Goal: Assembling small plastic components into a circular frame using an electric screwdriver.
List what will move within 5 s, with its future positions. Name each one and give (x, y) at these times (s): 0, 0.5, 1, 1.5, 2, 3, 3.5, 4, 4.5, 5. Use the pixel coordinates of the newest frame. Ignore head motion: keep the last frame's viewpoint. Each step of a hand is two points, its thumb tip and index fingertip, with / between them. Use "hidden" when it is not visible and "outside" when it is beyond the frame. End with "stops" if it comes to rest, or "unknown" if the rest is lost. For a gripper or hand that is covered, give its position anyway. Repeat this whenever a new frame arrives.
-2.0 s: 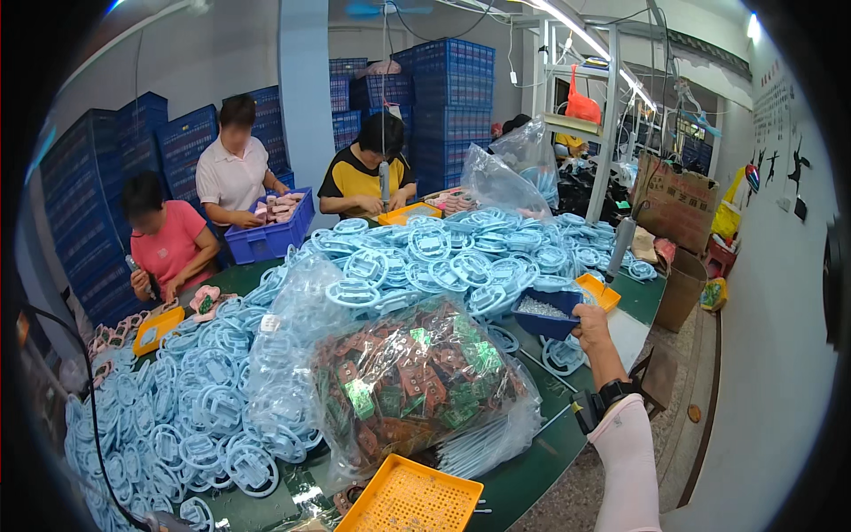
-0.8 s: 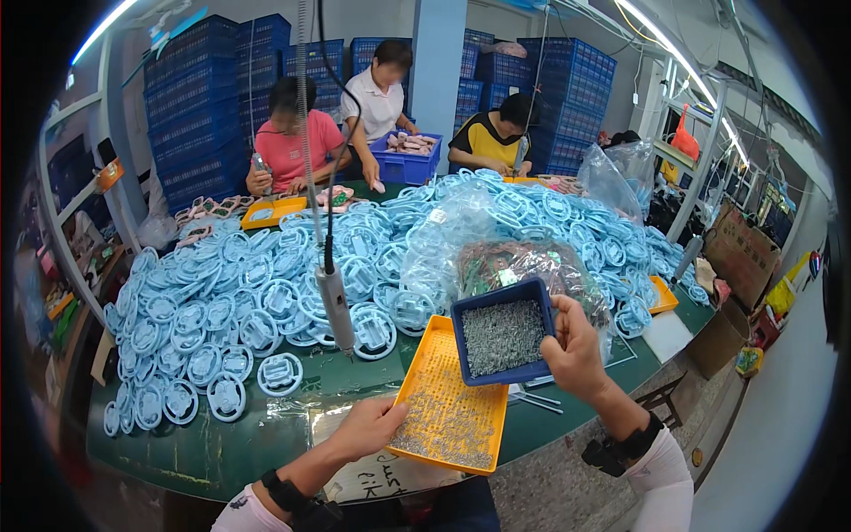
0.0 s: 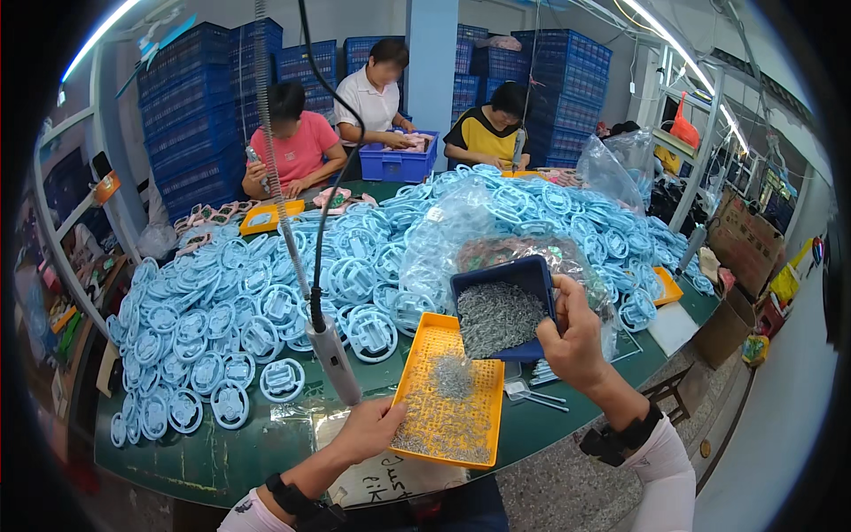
small dark blue bin of screws: (504, 310) (511, 305) (511, 316) (589, 314) (660, 341) (636, 309) stops
yellow perforated screw tray: (449, 391) (451, 388) (450, 385) (437, 383) (429, 384) (426, 382) (406, 393) (416, 402) (408, 411) (380, 449)
pair of thin light blue plastic rods: (629, 348) (629, 348) (629, 348) (629, 348) (629, 348) (629, 348) (629, 348) (618, 368) (625, 377) (487, 402)
left hand: (403, 403)/(399, 423) (403, 405)/(400, 422) (401, 406)/(400, 416) (386, 405)/(391, 417) (379, 403)/(380, 422) (378, 413)/(381, 418) (363, 421)/(370, 423) (364, 427)/(372, 430) (355, 434)/(363, 436) (321, 460)/(329, 462)
right hand: (547, 321)/(553, 280) (552, 314)/(558, 275) (546, 320)/(545, 299) (599, 332)/(594, 316) (667, 352)/(671, 351) (639, 323)/(633, 332) (637, 352)/(638, 350) (621, 378)/(629, 374) (635, 398)/(640, 400) (519, 420)/(523, 410)

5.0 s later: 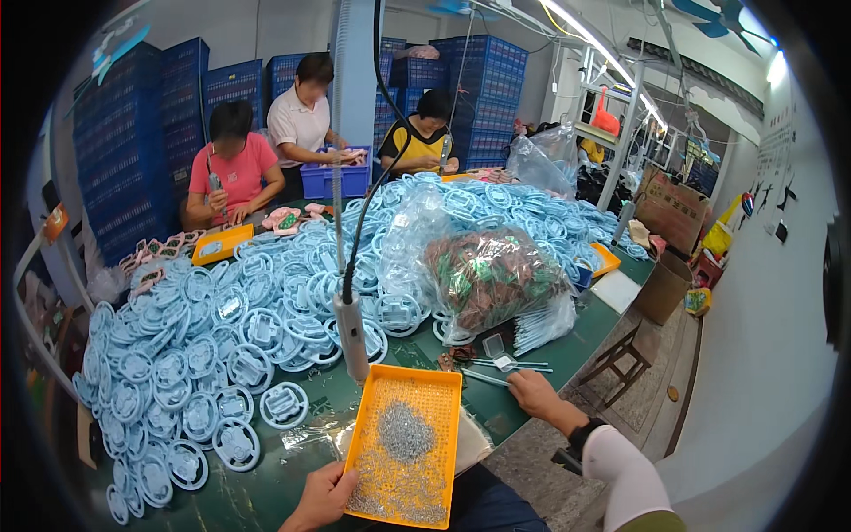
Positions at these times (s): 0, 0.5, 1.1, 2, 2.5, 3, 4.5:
yellow perforated screw tray: (406, 444) (396, 450) (427, 415) (481, 416) (327, 496) (282, 425) (282, 381)
small clear plastic box: (499, 352) (491, 346) (552, 345) (584, 310) stops
pair of thin light blue plastic rods: (485, 378) (516, 378) stops
left hand: (353, 472)/(358, 473) (350, 484)/(354, 482) (378, 449)/(379, 454) (410, 451)/(409, 455) (251, 499)/(259, 490) (235, 473)/(258, 477) (248, 428)/(271, 432)
right hand: (511, 392)/(512, 382) (499, 367)/(499, 363) (561, 355)/(561, 352) (517, 357)/(503, 366) (391, 440)/(380, 445) (349, 389)/(343, 395) (347, 336)/(352, 344)

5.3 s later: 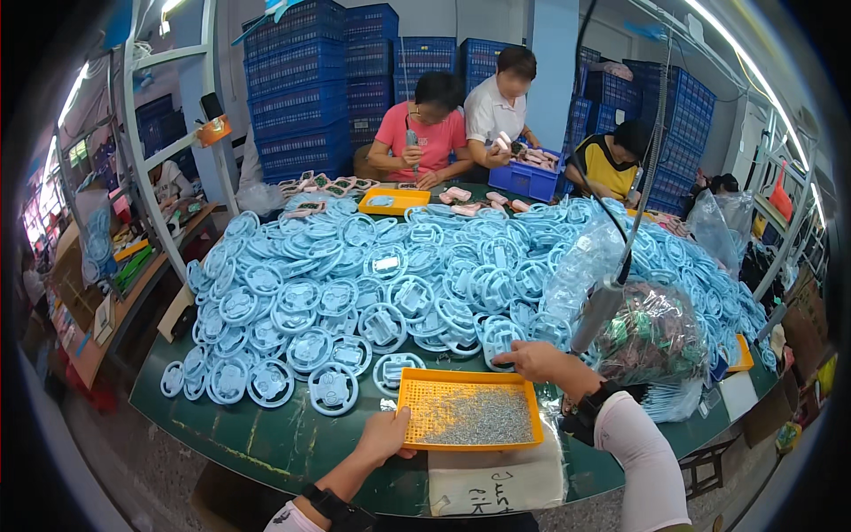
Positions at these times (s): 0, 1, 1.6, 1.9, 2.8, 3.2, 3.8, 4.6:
yellow perforated screw tray: (469, 410) (487, 361) (500, 356) stops
grey electric screwdriver: (596, 315) (596, 315) (554, 320) (442, 293) (395, 334) (386, 335) (382, 340) (374, 337)
right hand: (517, 364)/(500, 360) (505, 361)/(505, 359) (482, 369)/(482, 365) (478, 360)/(482, 357) (462, 355)/(464, 349) (514, 366)/(516, 359) (490, 357)/(490, 352) (476, 388)/(469, 389)

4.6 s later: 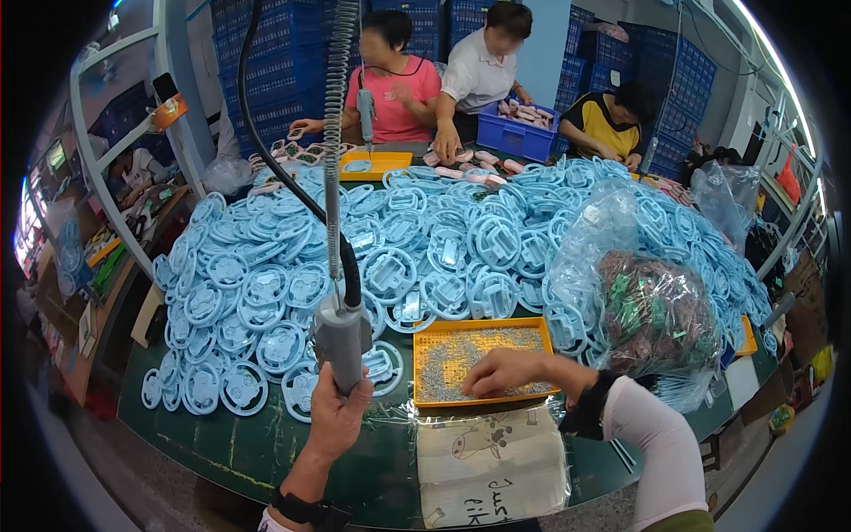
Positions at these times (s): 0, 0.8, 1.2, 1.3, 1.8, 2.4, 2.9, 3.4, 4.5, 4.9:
grey electric screwdriver: (343, 344) (364, 348) (369, 339) (366, 342) (370, 337) (384, 329) (399, 324) (413, 335) (410, 331) (432, 329)
left hand: (370, 381)/(363, 368) (387, 386)/(381, 371) (396, 383)/(389, 364) (395, 384)/(389, 366) (404, 382)/(396, 370) (421, 380)/(415, 361) (424, 379)/(419, 359) (435, 387)/(432, 366) (440, 378)/(433, 360) (455, 378)/(444, 354)
right hand: (471, 382)/(463, 382) (538, 376)/(536, 377) (528, 348)/(525, 340) (529, 351)/(526, 340) (485, 369)/(473, 357) (483, 369)/(468, 352) (478, 366)/(466, 346) (528, 357)/(510, 339) (501, 359)/(504, 347) (496, 338)/(489, 331)

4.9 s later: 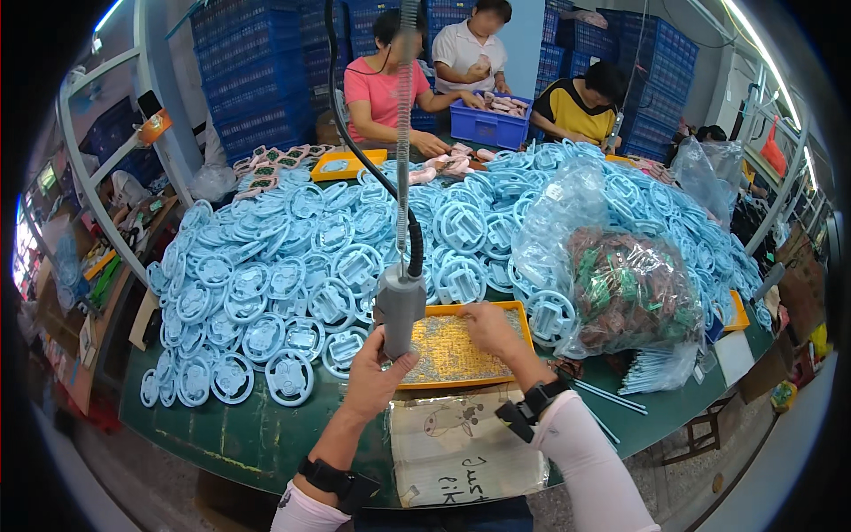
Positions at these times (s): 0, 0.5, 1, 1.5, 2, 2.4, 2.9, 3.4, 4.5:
grey electric screwdriver: (399, 313) (382, 312) (380, 310) (375, 315) (375, 318) (377, 311) (376, 314) (390, 313) (369, 314)
left hand: (417, 355)/(408, 333) (402, 354)/(394, 336) (399, 353)/(390, 338) (394, 355)/(385, 338) (397, 357)/(389, 339) (397, 356)/(389, 339) (398, 357)/(390, 341) (409, 358)/(402, 343) (399, 349)/(399, 336)
right hand: (466, 320)/(460, 314) (420, 343)/(413, 345) (480, 343)/(473, 350) (433, 318)/(424, 321) (465, 337)/(466, 345) (502, 320)/(498, 319) (458, 348)/(482, 323) (451, 366)/(468, 334) (481, 352)/(475, 339)

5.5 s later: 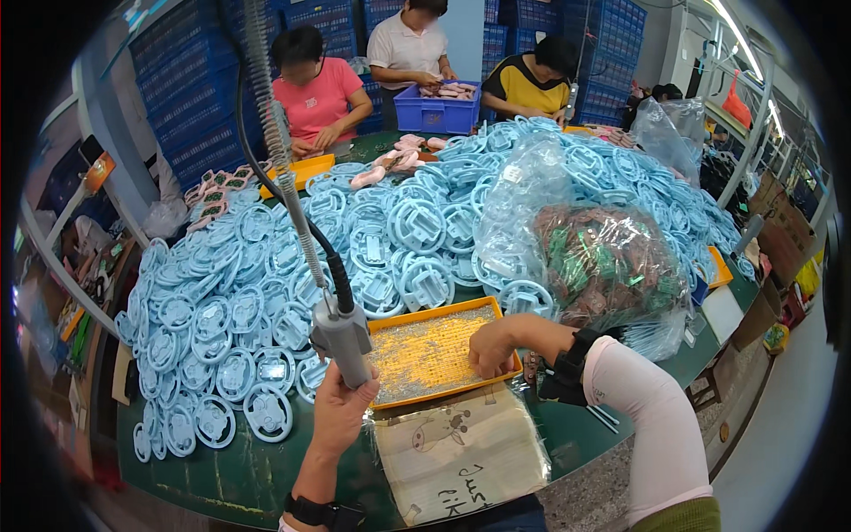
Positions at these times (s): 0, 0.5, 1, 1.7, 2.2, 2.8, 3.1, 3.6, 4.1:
grey electric screwdriver: (343, 340) (334, 342) (351, 339) (404, 323) (366, 337) (351, 336) (367, 331) (377, 333) (365, 334)
left hand: (376, 382)/(366, 363) (367, 384)/(356, 358) (376, 383)/(365, 361) (404, 376)/(387, 345) (398, 377)/(384, 353) (389, 376)/(375, 347) (396, 375)/(382, 346) (400, 375)/(387, 349) (389, 377)/(377, 352)
right hand: (485, 373)/(486, 373) (424, 342)/(425, 349) (398, 368)/(394, 373) (414, 360)/(411, 366) (453, 334)/(459, 330) (426, 360)/(431, 354) (473, 347)/(473, 339) (472, 337)/(471, 327) (428, 337)/(427, 331)

